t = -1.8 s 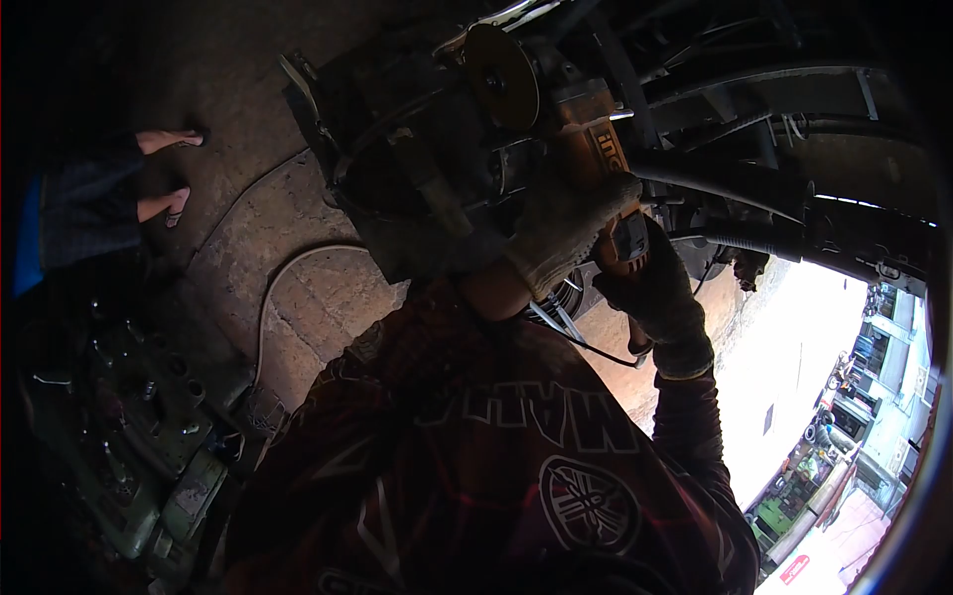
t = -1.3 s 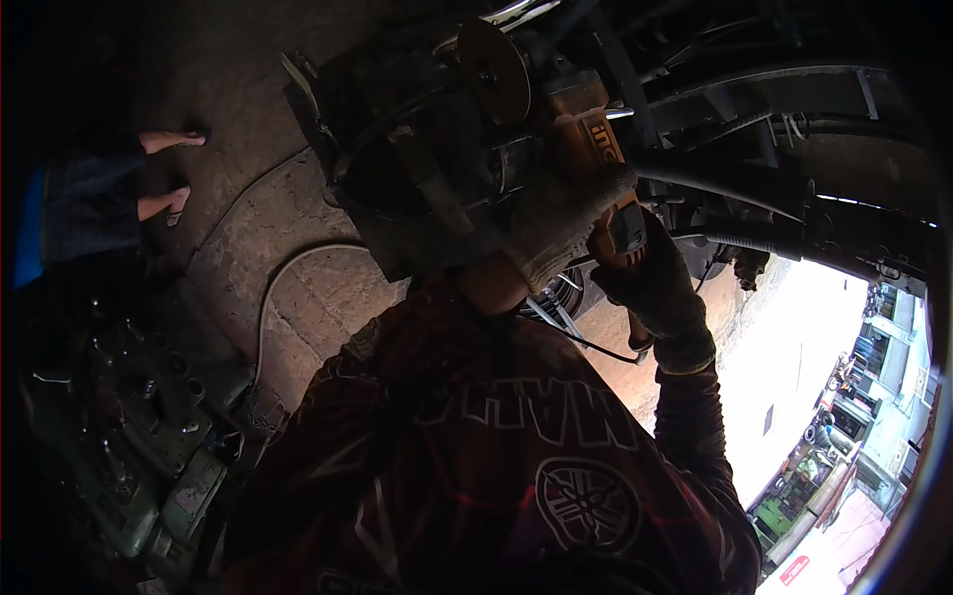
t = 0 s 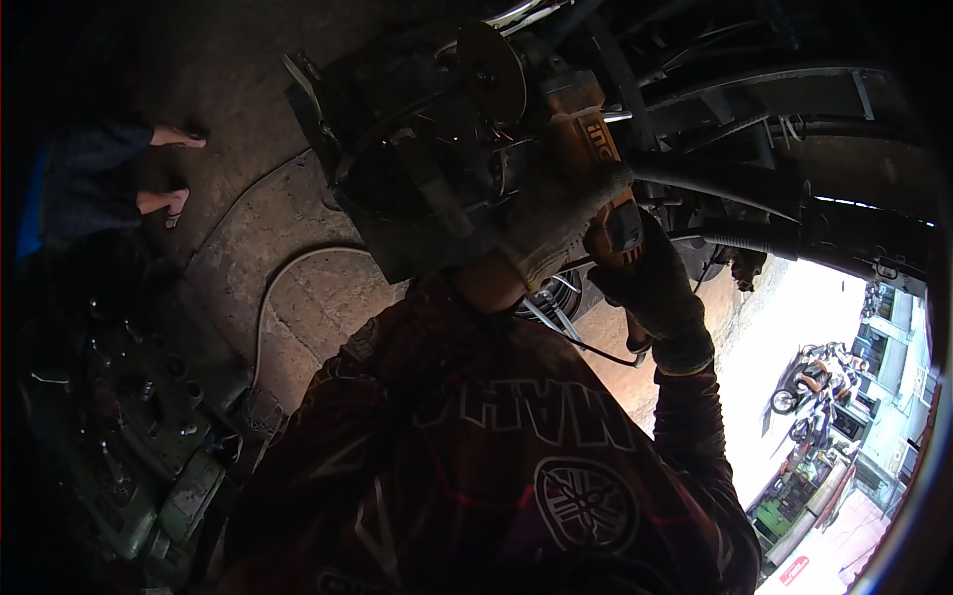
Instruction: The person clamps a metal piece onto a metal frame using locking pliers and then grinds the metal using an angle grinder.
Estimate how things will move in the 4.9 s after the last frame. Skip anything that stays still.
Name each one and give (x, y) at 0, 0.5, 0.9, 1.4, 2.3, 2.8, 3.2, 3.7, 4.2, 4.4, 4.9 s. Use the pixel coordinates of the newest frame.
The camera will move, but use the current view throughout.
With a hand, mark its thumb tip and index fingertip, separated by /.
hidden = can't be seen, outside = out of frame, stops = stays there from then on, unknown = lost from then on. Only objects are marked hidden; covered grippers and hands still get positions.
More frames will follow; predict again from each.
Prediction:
left hand: (629, 179)/(610, 150) (625, 171)/(613, 155) (631, 174)/(611, 134) (626, 167)/(611, 150) (625, 170)/(611, 143) (621, 165)/(607, 146) (620, 164)/(610, 157) (616, 170)/(610, 167) (640, 185)/(625, 159) (631, 180)/(618, 169) (623, 166)/(607, 146)

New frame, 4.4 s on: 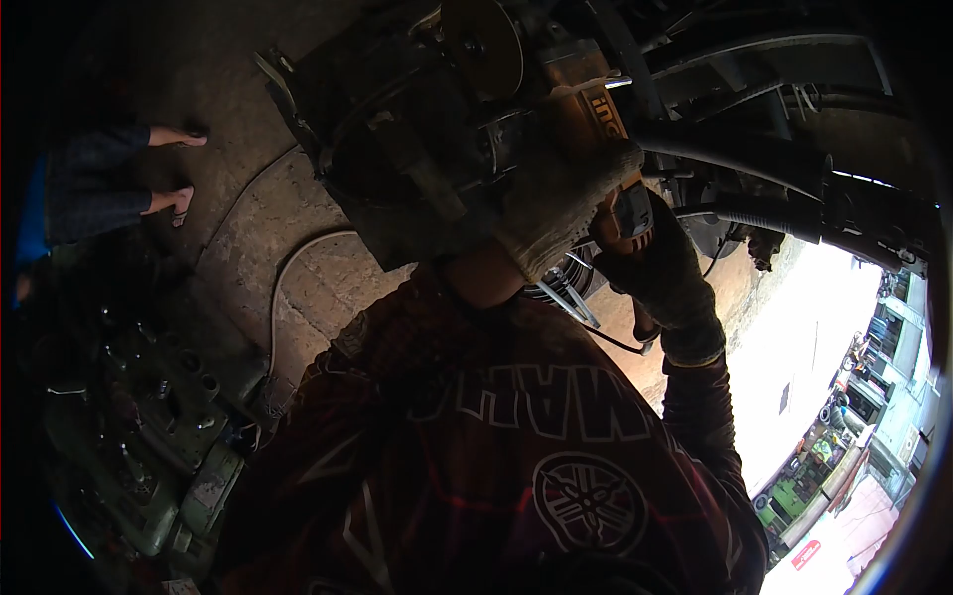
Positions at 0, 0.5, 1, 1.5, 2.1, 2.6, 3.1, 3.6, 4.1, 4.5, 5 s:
orange angle grinder: (591, 119) (582, 113) (577, 108) (593, 103) (577, 110) (575, 108) (571, 105) (592, 107) (629, 170) (610, 260) (560, 284)
left hand: (632, 155)/(618, 143) (623, 140)/(604, 118) (617, 146)/(603, 134) (642, 132)/(627, 121) (626, 141)/(602, 105) (618, 141)/(601, 119) (615, 139)/(608, 134) (644, 145)/(624, 130) (668, 238)/(655, 192) (612, 308)/(617, 270) (588, 343)/(572, 286)
right hand: (603, 255)/(620, 191) (601, 248)/(617, 186) (595, 245)/(614, 186) (603, 244)/(620, 175) (599, 248)/(616, 183) (597, 248)/(615, 176) (595, 245)/(614, 177) (600, 254)/(621, 185) (640, 329)/(604, 249) (615, 409)/(590, 331) (519, 385)/(551, 318)

